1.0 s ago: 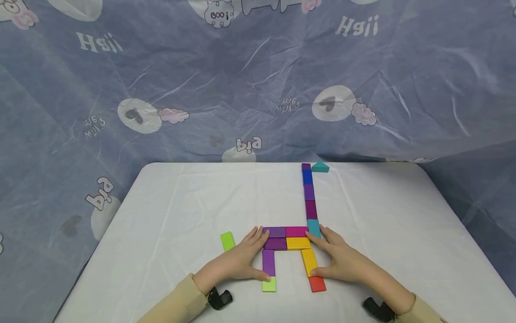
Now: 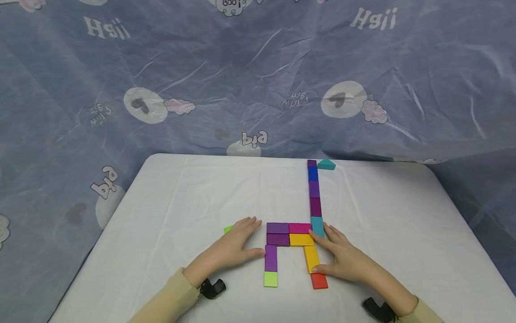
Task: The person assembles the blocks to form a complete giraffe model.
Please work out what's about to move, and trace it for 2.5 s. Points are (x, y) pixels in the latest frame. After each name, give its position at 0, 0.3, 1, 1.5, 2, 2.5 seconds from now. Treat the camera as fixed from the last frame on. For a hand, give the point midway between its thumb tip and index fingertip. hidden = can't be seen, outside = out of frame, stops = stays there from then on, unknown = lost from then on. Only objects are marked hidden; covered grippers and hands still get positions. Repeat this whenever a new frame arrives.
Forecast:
lime green rectangular block: (229, 231) (232, 238) (232, 234) (254, 231) (256, 234) (257, 234)
left hand: (268, 237) (241, 232) (235, 240) (255, 236) (260, 239) (260, 239)

